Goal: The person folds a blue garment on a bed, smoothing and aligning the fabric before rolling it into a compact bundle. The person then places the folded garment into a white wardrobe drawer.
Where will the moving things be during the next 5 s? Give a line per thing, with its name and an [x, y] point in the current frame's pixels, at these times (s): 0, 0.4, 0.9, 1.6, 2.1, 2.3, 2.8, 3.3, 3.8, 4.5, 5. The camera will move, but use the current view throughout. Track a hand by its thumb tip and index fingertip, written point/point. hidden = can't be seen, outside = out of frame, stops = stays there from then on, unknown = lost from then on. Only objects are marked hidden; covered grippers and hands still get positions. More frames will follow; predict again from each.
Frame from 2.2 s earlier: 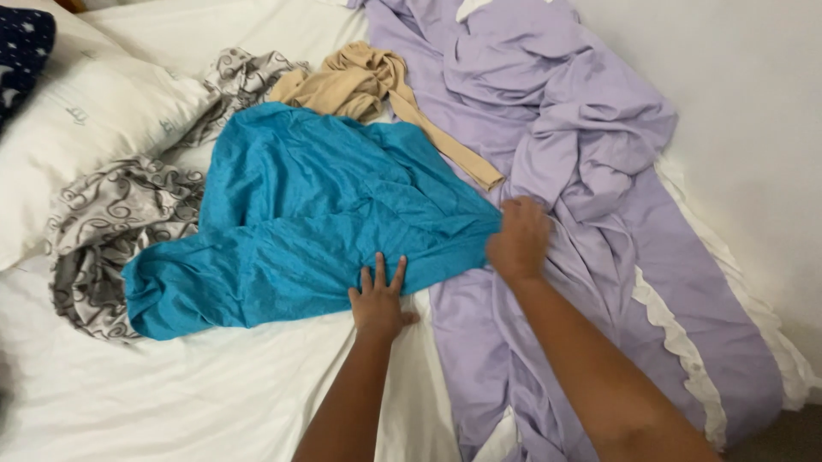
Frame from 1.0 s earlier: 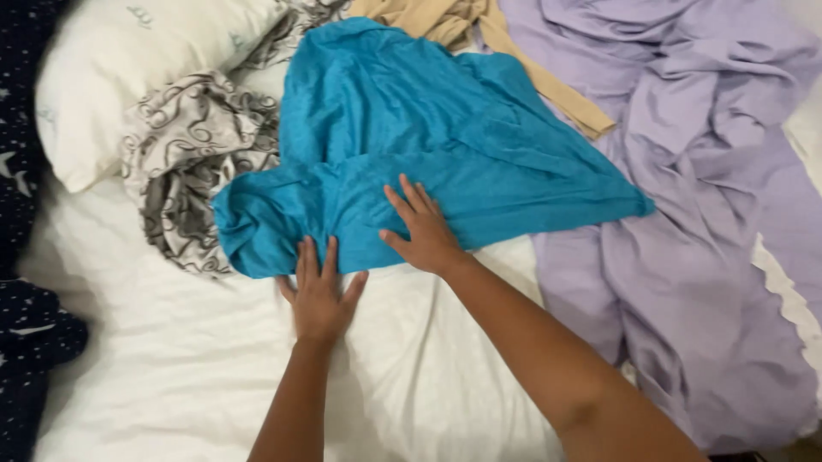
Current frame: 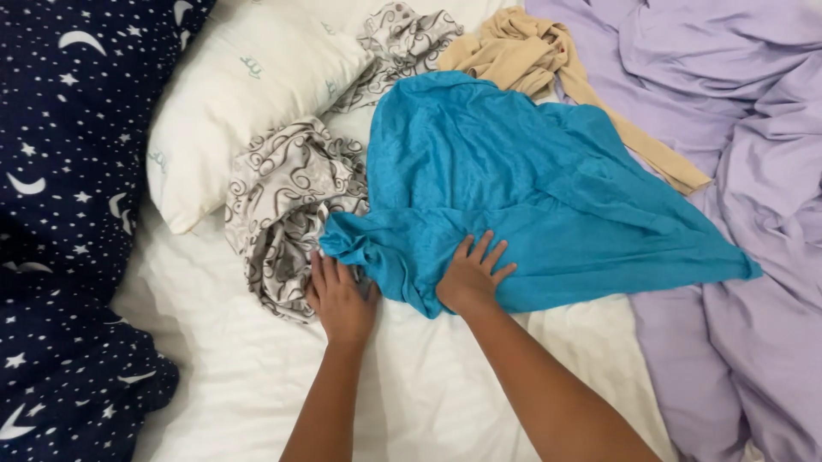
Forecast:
blue shirt: [507, 205] [510, 198] [507, 201] [513, 205] [514, 202] [503, 204] [502, 205] [494, 212] [494, 222] [502, 217] [492, 214]
grey swirl-patterned cloth: [289, 205] [287, 206] [248, 222] [221, 237] stops
left hand: [377, 284]/[339, 249] [342, 268]/[337, 245] [218, 312]/[203, 299] [361, 249]/[384, 238] [343, 226]/[346, 215] [309, 235]/[309, 230] [333, 317]/[340, 303] [337, 312]/[330, 302] [346, 311]/[345, 289] [462, 255]/[427, 209] [579, 190]/[549, 172]
right hand: [438, 280]/[471, 232] [382, 281]/[400, 234] [385, 316]/[381, 263] [406, 315]/[407, 269] [406, 332]/[407, 270] [406, 334]/[400, 275] [410, 339]/[397, 284] [509, 285]/[534, 245] [514, 294]/[545, 249] [577, 260]/[641, 208] [575, 254]/[636, 202]

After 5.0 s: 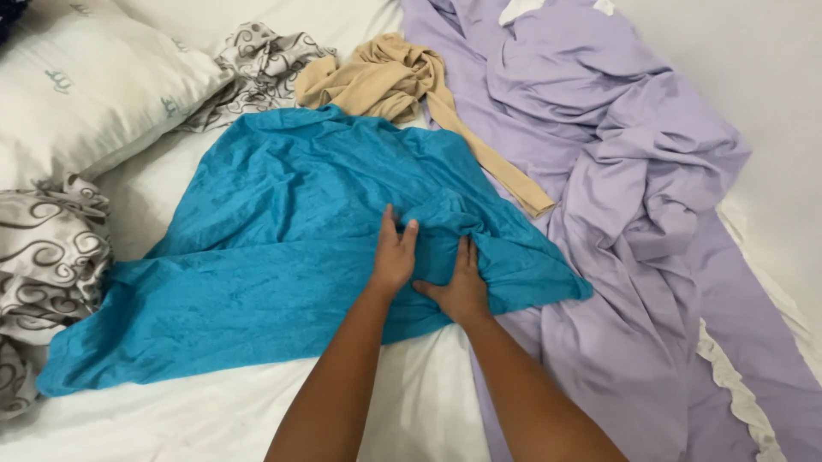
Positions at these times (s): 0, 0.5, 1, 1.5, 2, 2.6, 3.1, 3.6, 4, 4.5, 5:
blue shirt: [327, 250] [336, 241] [344, 240] [337, 240] [337, 234] [337, 240] [335, 238] [336, 249] [332, 244] [307, 248] [303, 245]
left hand: [413, 223]/[389, 205] [385, 216]/[386, 216] [365, 279]/[357, 259] [361, 251]/[357, 241] [352, 280]/[351, 270] [425, 282]/[398, 235] [426, 278]/[396, 234] [415, 293]/[385, 248] [406, 271]/[365, 217] [346, 228]/[286, 175] [329, 229]/[270, 177]
right hand: [414, 287]/[471, 232] [446, 277]/[467, 238] [500, 259]/[514, 239] [499, 258]/[499, 251] [501, 264]/[495, 263] [437, 267]/[431, 236] [431, 271]/[434, 235] [431, 283]/[437, 245] [425, 283]/[434, 198] [402, 279]/[398, 183] [390, 274]/[381, 186]

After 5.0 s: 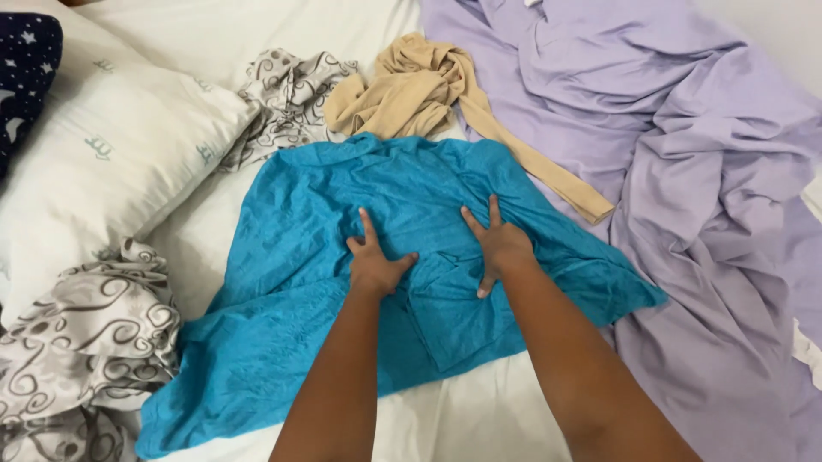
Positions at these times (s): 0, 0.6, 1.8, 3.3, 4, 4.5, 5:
blue shirt: [392, 276] [394, 267] [414, 267] [399, 262] [382, 257] [399, 284] [406, 312]
left hand: [418, 258]/[352, 209] [415, 253]/[361, 199] [370, 193]/[359, 171] [304, 230]/[304, 230] [227, 208]/[216, 182] [247, 278]/[235, 250] [247, 358]/[241, 337]
right hand: [484, 301]/[464, 207] [488, 293]/[467, 203] [482, 179]/[481, 163] [486, 123]/[483, 114] [480, 144]/[480, 132] [501, 203]/[504, 195] [528, 278]/[535, 277]

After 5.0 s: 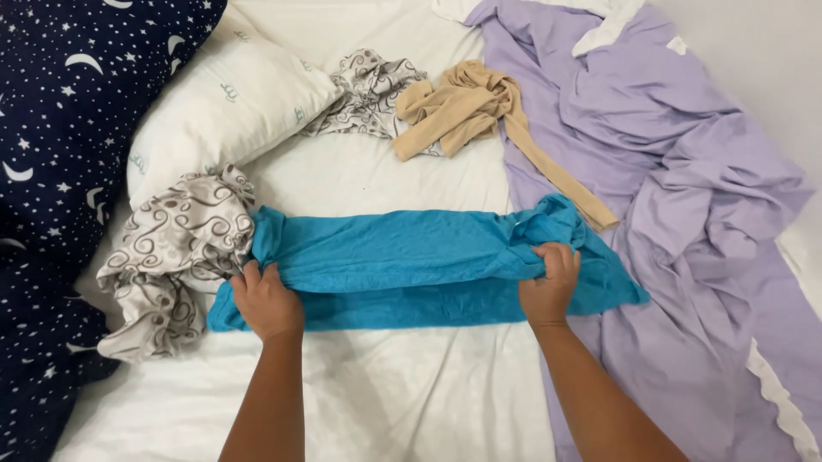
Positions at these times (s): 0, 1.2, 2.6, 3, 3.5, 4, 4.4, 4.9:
blue shirt: [417, 267] [436, 274] [430, 269] [436, 266] [444, 268] [452, 261] stops
left hand: [274, 283]/[273, 265] [524, 312]/[510, 261] [547, 278]/[555, 221] [550, 287]/[555, 242] [537, 266]/[528, 231] [539, 248]/[544, 248] [542, 252]/[532, 252] [558, 242]/[553, 214]
right hand: [527, 254]/[533, 253] [534, 290]/[526, 268] [610, 205]/[614, 209] [644, 204]/[654, 201] [591, 249]/[583, 246] [599, 266]/[588, 257] [599, 231]/[595, 228] [583, 236]/[599, 203]

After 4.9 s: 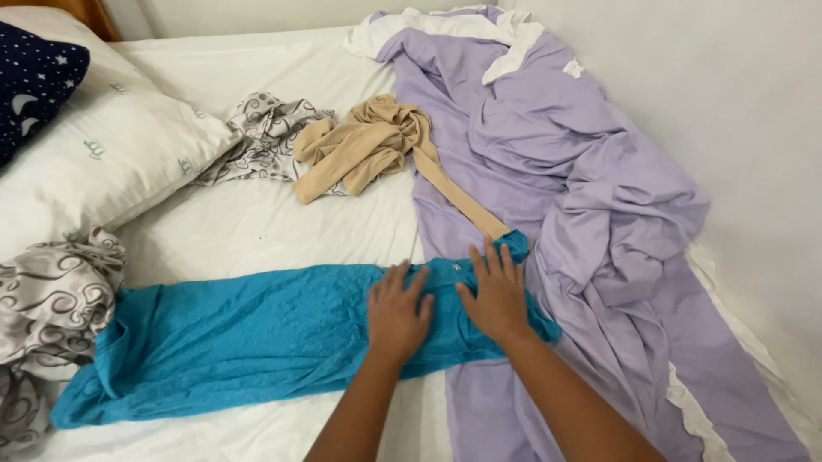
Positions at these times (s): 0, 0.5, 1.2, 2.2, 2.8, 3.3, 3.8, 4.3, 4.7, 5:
blue shirt: [315, 334] [309, 335] [310, 333] [297, 335] [358, 330] [392, 315] [414, 309] [415, 307] [413, 307] [403, 305]
left hand: [430, 299]/[424, 268] [427, 315]/[409, 279] [217, 355]/[196, 324] [142, 375]/[88, 382] [270, 356]/[272, 340] [352, 332]/[335, 288] [390, 339]/[351, 284] [391, 338]/[355, 283] [392, 342]/[360, 286] [392, 352]/[363, 289]
right hand: [462, 286]/[475, 249] [472, 284]/[510, 258] [242, 355]/[254, 303] [199, 397]/[228, 324] [306, 319]/[313, 302] [426, 294]/[429, 277] [390, 293]/[403, 290] [400, 276]/[407, 280] [442, 259]/[447, 266] [391, 295]/[414, 276]

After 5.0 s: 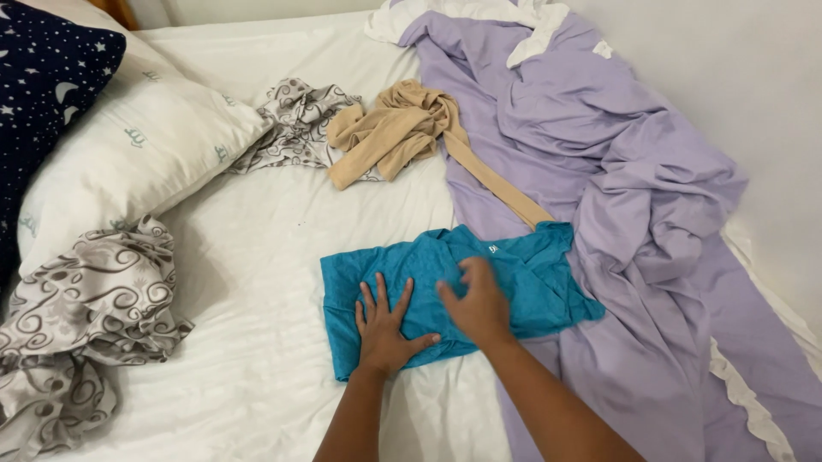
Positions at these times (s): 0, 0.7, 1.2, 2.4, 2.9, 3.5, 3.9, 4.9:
blue shirt: [452, 295] [452, 300] [469, 296] [559, 274] [593, 274] [608, 264] [629, 248] [640, 258]
left hand: [443, 343]/[409, 280] [397, 314]/[374, 287] [389, 294]/[344, 290] [569, 328]/[574, 274] [566, 295]/[585, 255] [555, 267]/[564, 258] [598, 253]/[607, 237] [573, 219]/[583, 202]
right hand: [441, 285]/[463, 266] [437, 316]/[446, 279] [446, 301]/[455, 283] [598, 264]/[615, 242] [655, 235]/[626, 240] [667, 253]/[613, 294] [680, 205]/[658, 180] [712, 197]/[684, 188]

